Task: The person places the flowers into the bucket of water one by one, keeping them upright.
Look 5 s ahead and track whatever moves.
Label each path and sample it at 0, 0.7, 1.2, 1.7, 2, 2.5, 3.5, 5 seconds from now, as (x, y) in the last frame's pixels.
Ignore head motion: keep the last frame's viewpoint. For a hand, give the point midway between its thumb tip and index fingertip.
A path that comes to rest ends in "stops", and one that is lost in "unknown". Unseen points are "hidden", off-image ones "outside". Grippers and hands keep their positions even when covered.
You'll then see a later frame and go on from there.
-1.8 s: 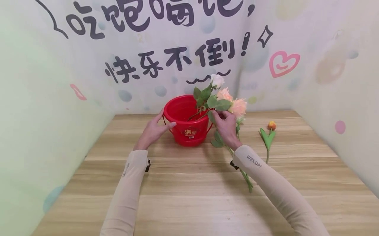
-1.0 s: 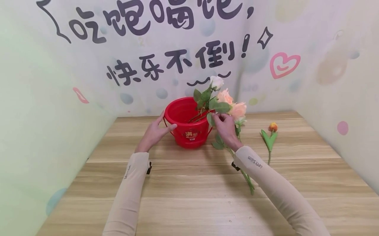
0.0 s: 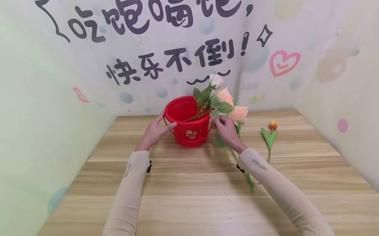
pale green rose: hidden (241, 143) (241, 143) (241, 143) (241, 143) (241, 142) (243, 139) (257, 113)
right hand: (211, 121) (224, 132) (243, 131) (245, 138) (243, 139) (240, 139) (243, 135) (255, 114)

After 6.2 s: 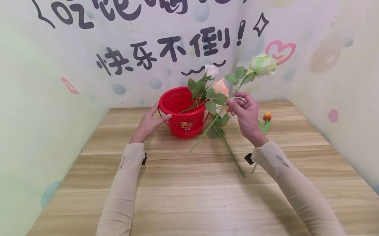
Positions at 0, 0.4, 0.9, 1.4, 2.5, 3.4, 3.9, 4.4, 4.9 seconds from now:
pale green rose: (232, 96) (225, 96) (224, 94) (224, 94) (226, 94) (220, 94) (217, 95) stops
right hand: (230, 98) (223, 97) (224, 94) (228, 91) (226, 92) (215, 97) (211, 99) (209, 101) (208, 101)

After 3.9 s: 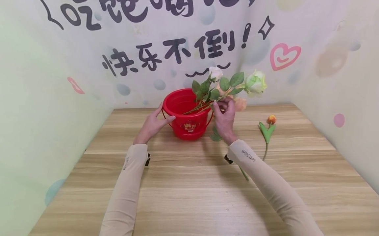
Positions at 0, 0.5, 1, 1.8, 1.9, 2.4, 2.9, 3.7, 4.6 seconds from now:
right hand: (215, 101) (213, 103) (212, 103) (210, 104) (210, 105) (210, 105) (209, 107) (211, 107) (213, 104)

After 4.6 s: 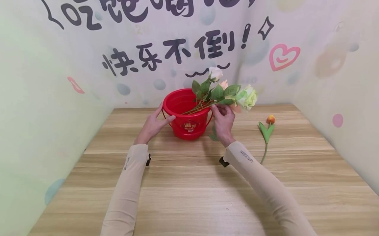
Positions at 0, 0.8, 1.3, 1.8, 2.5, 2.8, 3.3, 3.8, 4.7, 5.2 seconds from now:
right hand: (213, 104) (211, 105) (210, 106) (219, 115) (231, 130) (231, 134) (227, 138) stops

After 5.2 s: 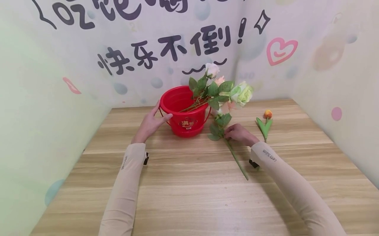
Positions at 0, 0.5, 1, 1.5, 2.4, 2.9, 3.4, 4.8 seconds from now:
white-green rose: (226, 138) (226, 138) (231, 132) (240, 122) (257, 115) (258, 112) (263, 108) (222, 98)
right hand: (224, 137) (225, 136) (231, 128) (241, 120) (258, 115) (256, 112) (263, 108) (219, 101)

